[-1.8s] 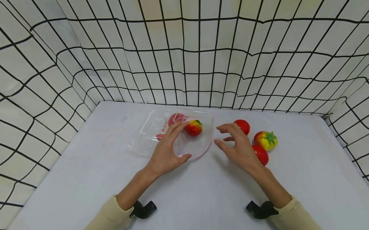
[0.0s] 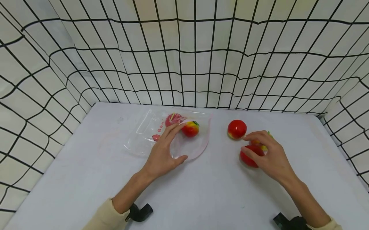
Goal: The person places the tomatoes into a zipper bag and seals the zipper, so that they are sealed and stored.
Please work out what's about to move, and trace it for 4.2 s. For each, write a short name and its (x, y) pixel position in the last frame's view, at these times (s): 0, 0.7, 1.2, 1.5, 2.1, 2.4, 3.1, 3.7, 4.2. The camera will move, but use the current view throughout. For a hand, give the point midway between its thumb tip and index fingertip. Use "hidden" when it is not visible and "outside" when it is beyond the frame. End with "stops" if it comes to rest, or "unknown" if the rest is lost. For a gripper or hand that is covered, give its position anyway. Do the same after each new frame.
red tomato: (252, 156) (252, 156) (252, 156) (251, 155) (246, 157) (245, 155) (239, 149) (237, 147) (229, 148)
right hand: (236, 145) (241, 149) (244, 152) (243, 154) (239, 159) (239, 157) (234, 150) (232, 148) (224, 150)

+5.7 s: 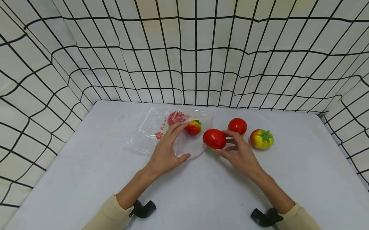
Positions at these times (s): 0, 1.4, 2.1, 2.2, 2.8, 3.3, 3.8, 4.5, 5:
red tomato: (214, 139) (207, 132) (198, 134) (197, 134) (195, 131) (193, 127) stops
right hand: (212, 142) (205, 135) (197, 135) (196, 136) (191, 137) (189, 136) (194, 136) (208, 132) (218, 128)

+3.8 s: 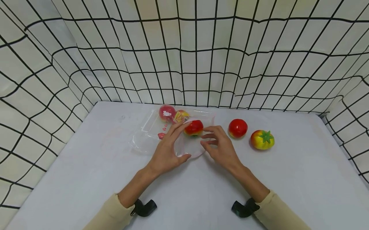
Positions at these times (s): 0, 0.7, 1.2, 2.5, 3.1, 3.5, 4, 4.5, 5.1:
red tomato: (238, 128) (238, 128) (238, 128) (238, 128) (238, 128) (238, 129) (235, 128) (233, 126) (223, 131)
right hand: (195, 137) (209, 133) (218, 129) (228, 125) (229, 125) (230, 126) (228, 126) (227, 125) (217, 132)

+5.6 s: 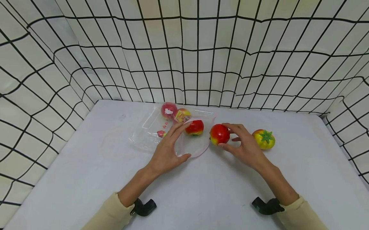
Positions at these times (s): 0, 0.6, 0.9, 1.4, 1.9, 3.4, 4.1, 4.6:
red tomato: (220, 135) (214, 139) (212, 141) (208, 141) (204, 143) (193, 142) (190, 137) (189, 135)
right hand: (213, 135) (208, 139) (206, 141) (204, 142) (200, 144) (190, 143) (187, 141) (184, 138)

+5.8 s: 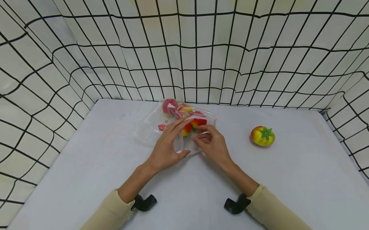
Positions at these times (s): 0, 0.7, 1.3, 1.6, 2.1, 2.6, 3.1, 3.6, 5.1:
yellow-red tomato with green stem: (263, 136) (263, 136) (263, 136) (263, 136) (263, 136) (263, 136) (263, 136) (263, 136) (255, 138)
right hand: (188, 134) (204, 133) (216, 131) (221, 129) (229, 128) (235, 127) (244, 127) (252, 129) (248, 137)

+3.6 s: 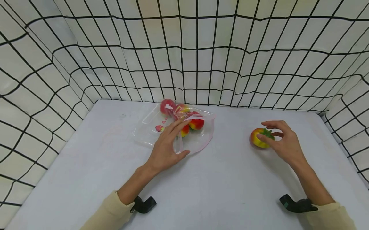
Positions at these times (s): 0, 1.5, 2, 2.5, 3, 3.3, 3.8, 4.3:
yellow-red tomato with green stem: (262, 138) (255, 139) (247, 140) (237, 140) (228, 141) (224, 140) (217, 140) (209, 140)
right hand: (252, 130) (248, 139) (241, 140) (232, 141) (224, 141) (220, 141) (214, 141) (206, 141)

